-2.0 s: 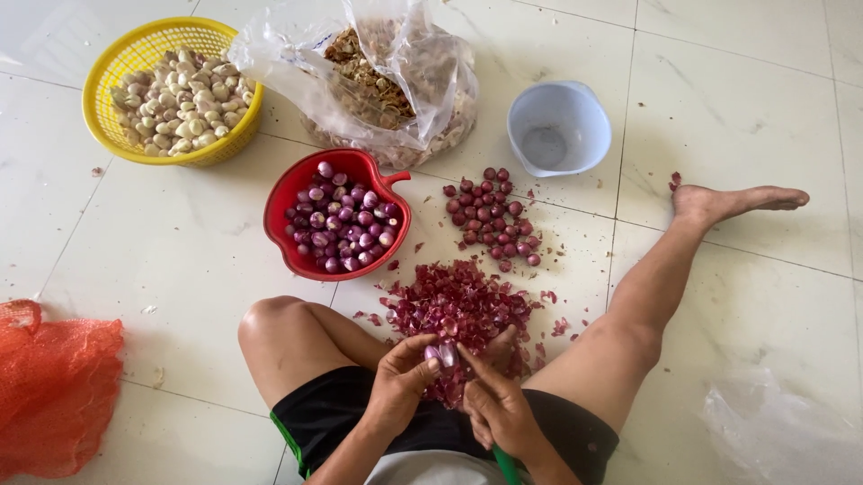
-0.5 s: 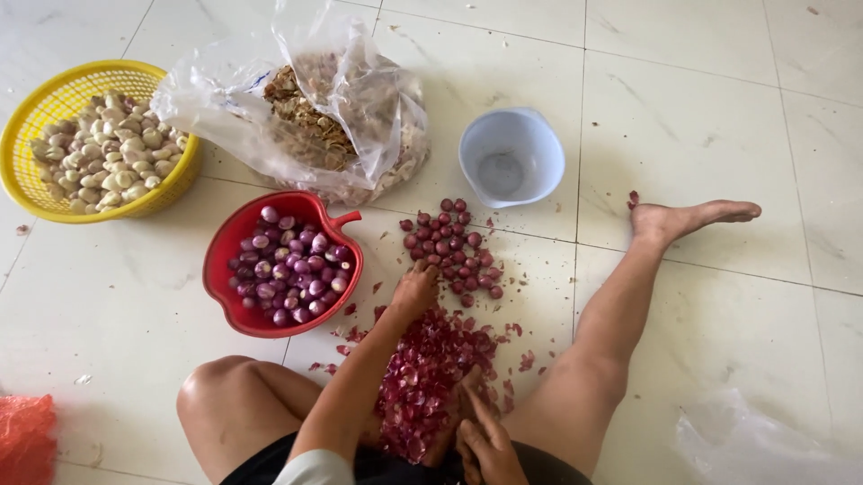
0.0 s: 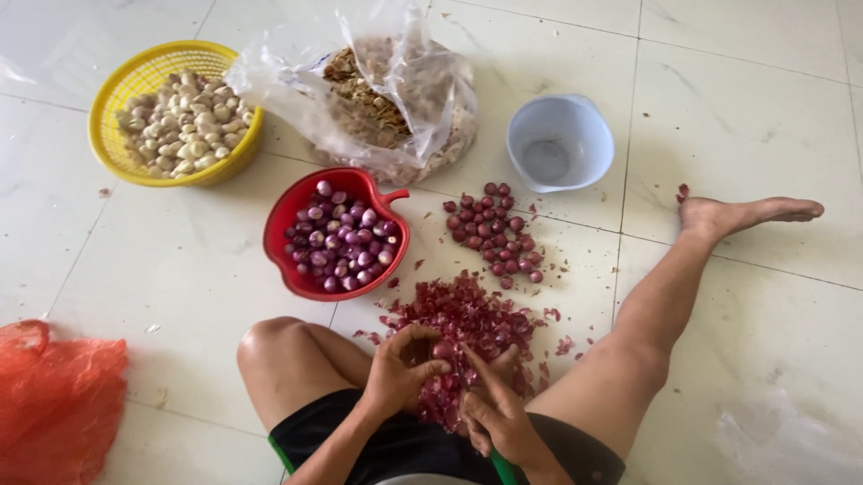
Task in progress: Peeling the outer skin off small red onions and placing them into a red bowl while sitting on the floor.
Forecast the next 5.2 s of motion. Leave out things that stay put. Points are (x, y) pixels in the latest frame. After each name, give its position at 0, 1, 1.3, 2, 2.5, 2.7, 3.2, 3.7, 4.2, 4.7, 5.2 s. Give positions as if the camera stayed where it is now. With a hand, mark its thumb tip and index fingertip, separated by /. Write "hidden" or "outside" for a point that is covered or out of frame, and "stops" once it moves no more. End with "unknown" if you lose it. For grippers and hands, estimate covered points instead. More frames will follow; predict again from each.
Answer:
green-handled knife: (485, 431) (477, 471) (465, 473) (458, 474) (472, 474) (478, 474) (465, 479) (461, 470) (444, 451) (480, 471) (476, 477)
small red onion: (442, 352) (422, 383) (425, 379) (420, 392) (424, 406) (419, 394) stops
left hand: (449, 369)/(443, 339) (420, 398)/(422, 365) (419, 390)/(423, 366) (426, 410)/(421, 382) (427, 423)/(422, 392) (416, 409)/(417, 371) (422, 407)/(424, 373) (425, 422)/(420, 378) (422, 420)/(418, 381) stops
right hand: (468, 395)/(464, 344) (466, 416)/(460, 362) (444, 439)/(445, 372) (438, 441)/(431, 386) (458, 414)/(443, 385) (464, 416)/(464, 365) (444, 442)/(440, 376) (455, 433)/(431, 384) (436, 452)/(428, 396) (465, 428)/(455, 378) (461, 440)/(457, 376)

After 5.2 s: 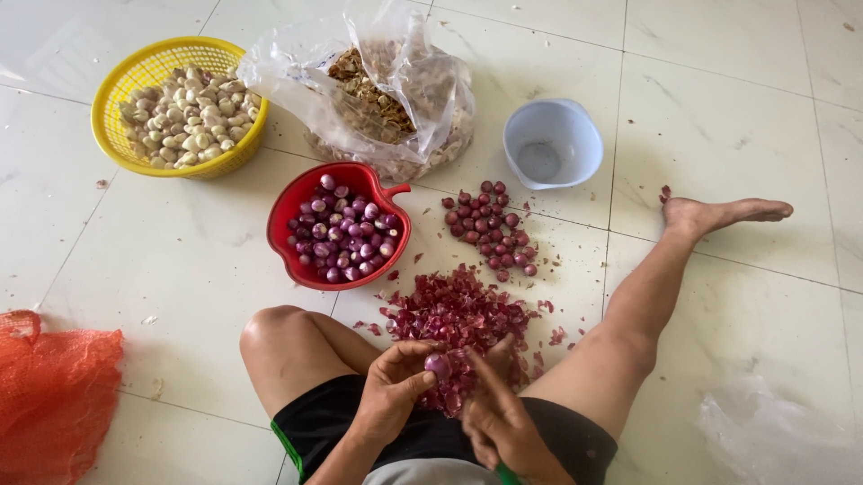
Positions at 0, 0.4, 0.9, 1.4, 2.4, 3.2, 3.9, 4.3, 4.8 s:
green-handled knife: (488, 435) (473, 432) (478, 431) (493, 433) (479, 432) (475, 433) (499, 416) (510, 403) (524, 398)
small red onion: (437, 365) (434, 368) (434, 362) (430, 352) (438, 367) (434, 366) (397, 312) hidden hidden
small red onion: (503, 275) (503, 275) (503, 275) (503, 275) (503, 275) (503, 275) (503, 275) (503, 275) (485, 270)
left hand: (433, 380)/(430, 349) (436, 384)/(427, 357) (437, 373)/(434, 347) (423, 363)/(425, 337) (433, 378)/(433, 355) (438, 380)/(432, 352) (384, 312)/(394, 297) (448, 270)/(451, 261) (494, 282)/(495, 271)
right hand: (474, 401)/(468, 345) (462, 405)/(451, 360) (465, 397)/(455, 354) (481, 392)/(474, 342) (465, 398)/(457, 352) (462, 401)/(449, 359) (483, 372)/(491, 328) (500, 357)/(502, 330) (519, 356)/(516, 336)

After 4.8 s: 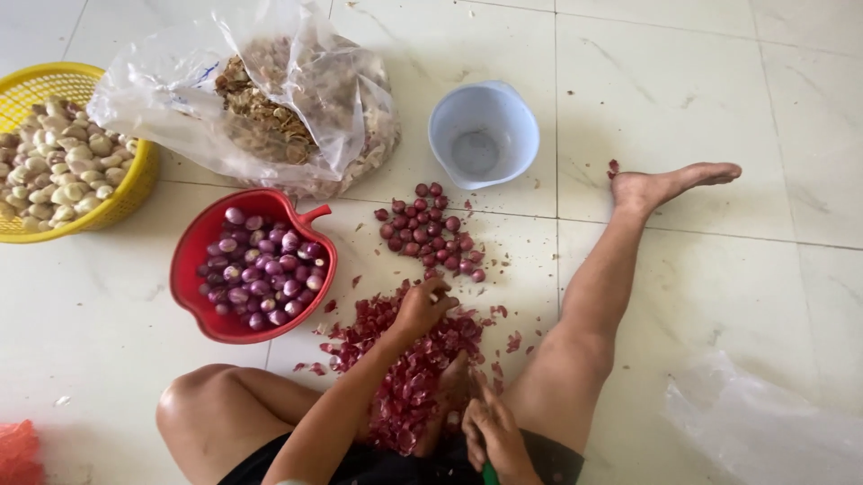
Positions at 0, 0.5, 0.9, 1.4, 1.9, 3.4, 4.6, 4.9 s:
green-handled knife: (483, 445) outside outside outside outside outside outside outside
small red onion: (438, 292) (382, 417) (368, 466) (374, 463) (368, 450) (380, 460) (376, 465) (374, 471)
left hand: (449, 305)/(450, 291) (390, 436)/(385, 400) (382, 482)/(369, 461) (379, 482)/(368, 456) (369, 467)/(365, 434) (377, 476)/(380, 441) (382, 484)/(372, 438) outside/(371, 445)
right hand: (473, 401)/(473, 370) (406, 469)/(404, 401) outside/(384, 439) (419, 471)/(385, 453) outside/(409, 422) (424, 475)/(396, 442) outside/(384, 442) outside/(393, 443)

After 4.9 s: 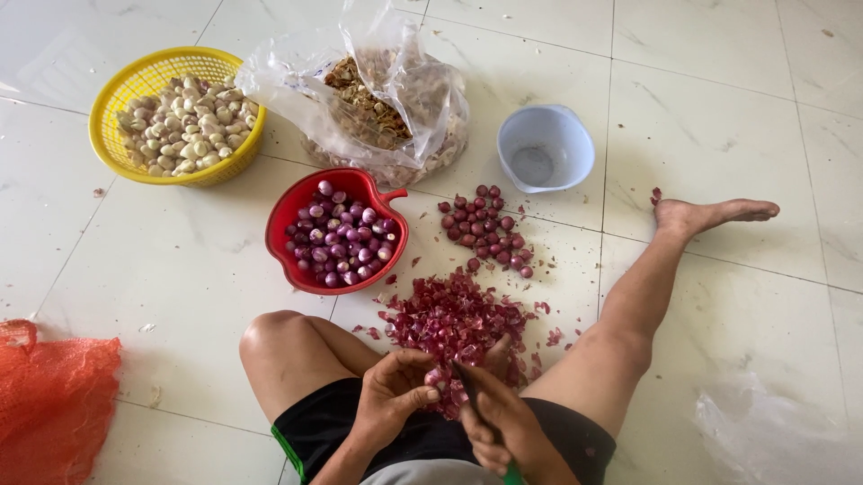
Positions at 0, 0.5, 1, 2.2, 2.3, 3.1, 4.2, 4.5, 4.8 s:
green-handled knife: (488, 426) (473, 424) (476, 427) (488, 430) (486, 433) (462, 419) (485, 427) (467, 425) (477, 430)
left hand: (437, 396)/(432, 359) (440, 398)/(432, 361) (436, 398)/(429, 361) (430, 388)/(429, 358) (427, 382)/(424, 359) (432, 387)/(425, 357) (427, 384)/(427, 358) (433, 387)/(427, 361) (427, 381)/(430, 357)
right hand: (482, 394)/(450, 362) (463, 412)/(452, 365) (465, 411)/(453, 364) (476, 395)/(463, 353) (475, 399)/(462, 354) (450, 419)/(444, 364) (471, 388)/(464, 343) (456, 413)/(445, 362) (461, 397)/(452, 350)

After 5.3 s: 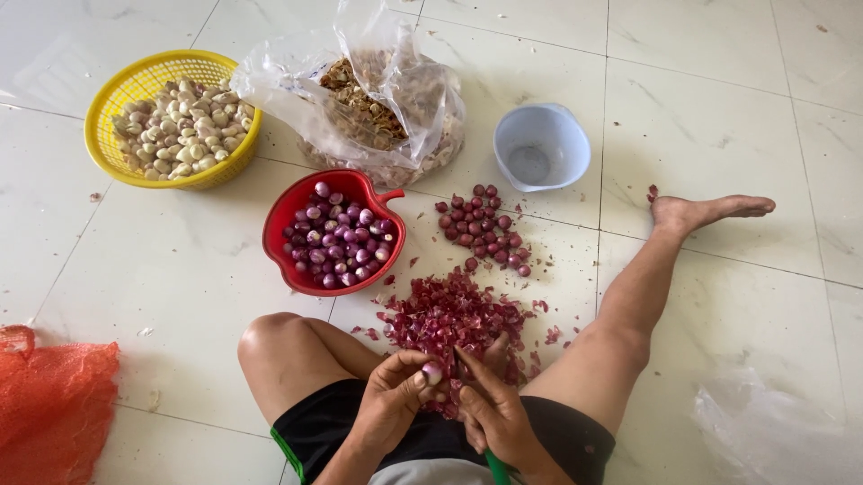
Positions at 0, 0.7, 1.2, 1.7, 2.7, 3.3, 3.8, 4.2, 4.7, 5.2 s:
green-handled knife: (479, 428) (468, 425) (459, 422) (474, 430) (481, 430) (467, 429) (464, 428) (467, 429) (475, 435) (463, 430)
right hand: (464, 393)/(457, 346) (454, 415)/(452, 357) (448, 416)/(440, 365) (460, 403)/(451, 357) (463, 397)/(453, 352) (454, 411)/(440, 367) (450, 421)/(442, 360) (452, 419)/(442, 360) (459, 413)/(446, 359) (450, 421)/(439, 367)

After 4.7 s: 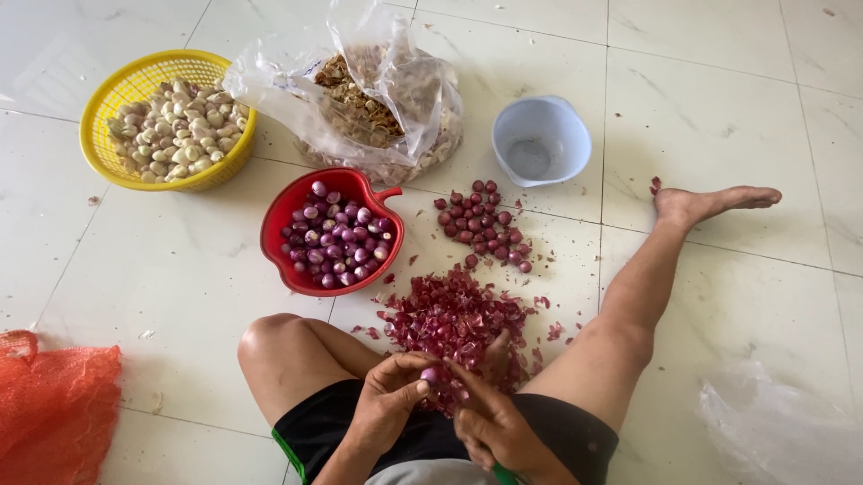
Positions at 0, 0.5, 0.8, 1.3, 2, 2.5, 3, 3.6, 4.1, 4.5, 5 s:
green-handled knife: (477, 434) (465, 429) (478, 431) (481, 430) (506, 399) (515, 385) (472, 395) (457, 424) (460, 431) (486, 434) (485, 437)
small red onion: (471, 260) (471, 260) (471, 260) (471, 260) (471, 260) (462, 261) (454, 342) (432, 378) (437, 387) (437, 386) (435, 365)
left hand: (425, 385)/(425, 363) (424, 385)/(422, 363) (427, 390)/(424, 367) (426, 389)/(421, 369) (416, 268)/(412, 252) (464, 275)/(462, 254) (460, 368)/(452, 333) (442, 399)/(432, 370) (448, 405)/(436, 383) (429, 395)/(431, 365) (429, 379)/(433, 351)
right hand: (460, 412)/(447, 358) (451, 420)/(440, 365) (463, 405)/(455, 356) (463, 393)/(456, 349) (498, 360)/(502, 332) (508, 353)/(504, 327) (474, 390)/(465, 340) (455, 424)/(446, 367) (459, 416)/(443, 372) (478, 383)/(463, 355) (476, 399)/(469, 350)

